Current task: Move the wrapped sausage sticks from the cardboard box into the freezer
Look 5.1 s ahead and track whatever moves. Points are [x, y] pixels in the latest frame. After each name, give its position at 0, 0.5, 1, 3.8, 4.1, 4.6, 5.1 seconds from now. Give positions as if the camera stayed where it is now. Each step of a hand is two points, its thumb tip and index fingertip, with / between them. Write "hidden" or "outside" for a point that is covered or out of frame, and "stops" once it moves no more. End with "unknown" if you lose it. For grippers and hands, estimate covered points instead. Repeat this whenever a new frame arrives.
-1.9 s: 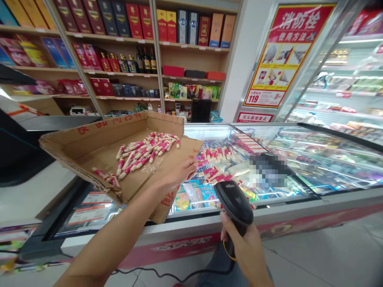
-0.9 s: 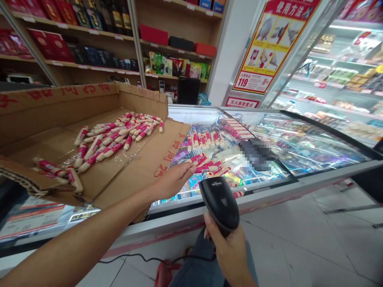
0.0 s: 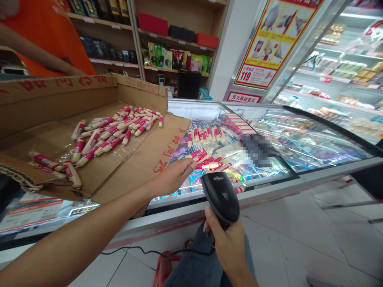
black handheld barcode scanner: [221, 199] [221, 199] [228, 201] [223, 206] [220, 210] [223, 217] [226, 207]
pink-labelled sausage stick: [200, 157] [199, 158] [187, 142] hidden hidden hidden hidden
pink-labelled sausage stick: hidden hidden hidden hidden [164, 147] [176, 154] [203, 158]
left hand: [198, 164]/[193, 174] [197, 163]/[192, 173] [185, 146]/[184, 153] [166, 130]/[164, 127] [163, 153]/[156, 152] [167, 158]/[165, 165] [198, 162]/[192, 164]
right hand: [206, 206]/[207, 214] [207, 207]/[207, 214] [213, 211]/[213, 220] [209, 219]/[213, 243] [207, 225]/[210, 243] [209, 231]/[211, 243] [212, 218]/[213, 232]

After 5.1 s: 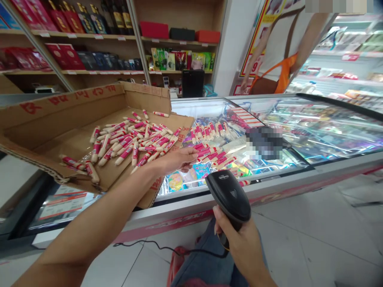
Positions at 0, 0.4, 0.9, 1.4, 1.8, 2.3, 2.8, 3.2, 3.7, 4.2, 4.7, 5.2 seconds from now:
black handheld barcode scanner: [229, 198] [227, 201] [225, 198] [222, 197] [226, 194] [228, 194] [230, 194] [223, 194] [221, 191] [223, 188] [227, 187] [226, 184]
pink-labelled sausage stick: [205, 152] [203, 165] [203, 165] [203, 165] [195, 146] [196, 131] hidden hidden hidden hidden hidden hidden
pink-labelled sausage stick: hidden hidden hidden hidden hidden hidden hidden [146, 136] [157, 132] [179, 146] [200, 141] [203, 151]
left hand: [200, 157]/[194, 159] [201, 164]/[191, 170] [199, 165]/[190, 170] [198, 165]/[191, 170] [189, 147]/[187, 154] [194, 142]/[194, 142] [167, 141]/[171, 141] [142, 152]/[147, 150] [159, 143]/[155, 149] [175, 152]/[168, 155] [197, 144]/[190, 148] [200, 150]/[196, 158]
right hand: [214, 208]/[216, 222] [210, 212]/[212, 223] [210, 207]/[209, 209] [208, 206]/[209, 218] [212, 203]/[213, 214] [215, 203]/[217, 218] [214, 204]/[220, 228] [210, 208]/[214, 231] [207, 205]/[212, 228] [209, 200]/[212, 216] [214, 198]/[219, 220] [214, 193]/[215, 206]

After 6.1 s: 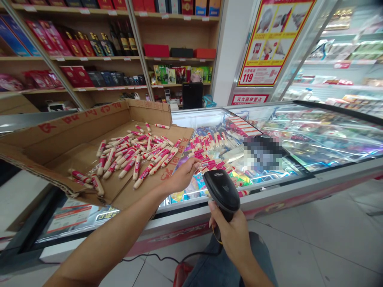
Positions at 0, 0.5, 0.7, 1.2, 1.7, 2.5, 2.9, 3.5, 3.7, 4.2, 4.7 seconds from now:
black handheld barcode scanner: [222, 192] [221, 192] [221, 193] [233, 196] [242, 197] [207, 195] [202, 194] [207, 197] [206, 199] [203, 198] [203, 197]
pink-labelled sausage stick: [204, 164] [203, 164] [203, 164] [214, 152] [224, 150] hidden hidden hidden hidden hidden hidden
pink-labelled sausage stick: hidden hidden hidden hidden hidden [172, 155] [171, 146] [184, 158] [186, 162] [189, 164] [188, 165]
left hand: [201, 163]/[200, 169] [201, 163]/[200, 168] [200, 163]/[201, 167] [209, 155]/[210, 154] [220, 153]/[219, 152] [172, 163]/[167, 163] [168, 152]/[166, 158] [181, 163]/[175, 171] [182, 163]/[178, 172] [183, 168]/[188, 167] [185, 167]/[186, 171]
right hand: [210, 201]/[211, 210] [209, 200]/[210, 209] [209, 201]/[210, 208] [219, 204]/[218, 208] [228, 206]/[228, 222] [195, 207]/[198, 215] [190, 206]/[193, 216] [193, 209]/[198, 220] [192, 209]/[197, 221] [189, 208]/[193, 221] [189, 207]/[192, 219]

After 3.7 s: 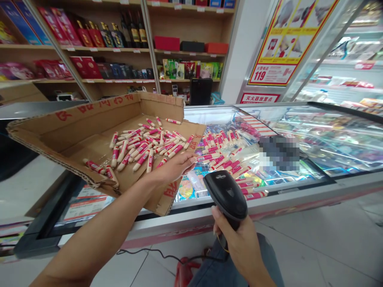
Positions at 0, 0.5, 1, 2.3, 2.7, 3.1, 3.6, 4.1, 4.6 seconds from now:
black handheld barcode scanner: [226, 197] [222, 196] [222, 195] [239, 201] [252, 203] [265, 201] [265, 199] [244, 201] [233, 201]
pink-labelled sausage stick: [204, 158] [204, 160] [204, 162] [207, 156] [231, 146] [231, 148] [230, 149] hidden hidden
pink-labelled sausage stick: hidden hidden hidden hidden hidden hidden hidden [178, 160] [188, 145]
left hand: [200, 159]/[194, 167] [199, 164]/[203, 164] [202, 163]/[201, 168] [199, 159]/[203, 156] [225, 147]/[227, 148] [225, 149]/[224, 150] [228, 150]/[224, 148] [179, 166]/[171, 163] [178, 153]/[178, 156]
right hand: [212, 207]/[215, 219] [209, 206]/[211, 218] [208, 204]/[210, 216] [227, 210]/[224, 217] [242, 214]/[237, 219] [253, 210]/[247, 218] [252, 208]/[247, 218] [231, 213]/[228, 218] [220, 213]/[221, 224]

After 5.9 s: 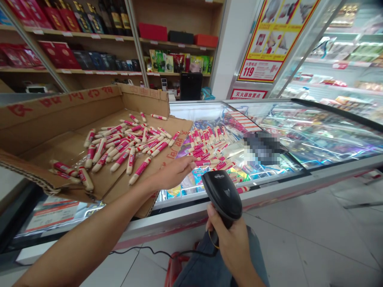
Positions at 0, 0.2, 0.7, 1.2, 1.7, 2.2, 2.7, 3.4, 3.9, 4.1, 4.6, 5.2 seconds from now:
black handheld barcode scanner: [223, 196] [223, 195] [222, 196] [226, 197] [236, 197] [241, 198] [221, 199] [214, 199] [224, 198] [224, 195] [225, 196] [220, 197]
pink-labelled sausage stick: [202, 163] [202, 162] [200, 161] [198, 157] [209, 135] [212, 143] hidden hidden hidden hidden hidden hidden
pink-labelled sausage stick: hidden hidden hidden hidden hidden hidden [175, 138] [168, 131] [190, 137] [194, 149] [202, 155] [202, 155]
left hand: [197, 165]/[197, 169] [197, 164]/[197, 169] [197, 163]/[196, 168] [193, 162]/[193, 166] [206, 143]/[204, 144] [209, 142]/[205, 141] [175, 142]/[169, 142] [161, 135]/[163, 140] [183, 143]/[179, 147] [188, 150]/[183, 154] [197, 152]/[190, 168] [200, 157]/[192, 168]
right hand: [208, 205]/[207, 217] [208, 203]/[208, 211] [208, 204]/[207, 213] [213, 207]/[212, 213] [222, 208]/[219, 213] [228, 210]/[226, 224] [208, 213]/[209, 228] [201, 214]/[201, 224] [209, 210]/[210, 224] [210, 207]/[211, 221] [211, 206]/[211, 216] [206, 205]/[205, 211]

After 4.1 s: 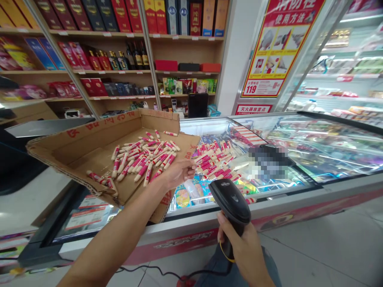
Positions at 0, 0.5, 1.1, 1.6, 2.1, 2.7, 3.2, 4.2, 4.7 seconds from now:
black handheld barcode scanner: [230, 203] [232, 205] [227, 206] [227, 205] [227, 204] [243, 207] [252, 209] [227, 204] [192, 212]
pink-labelled sausage stick: [202, 161] [209, 167] [209, 167] [209, 167] [209, 168] [206, 160] [221, 157] hidden hidden
left hand: [197, 163]/[192, 166] [205, 164]/[199, 178] [207, 168]/[201, 178] [207, 168]/[200, 178] [207, 168]/[200, 178] [203, 162]/[202, 166] [217, 162]/[215, 161] [169, 174]/[165, 170] [154, 187]/[151, 185]
right hand: [218, 213]/[219, 228] [219, 213]/[220, 225] [214, 212]/[214, 219] [214, 213]/[213, 219] [214, 212]/[215, 220] [230, 216]/[228, 223] [241, 218]/[236, 222] [215, 217]/[218, 233] [181, 228]/[187, 234]

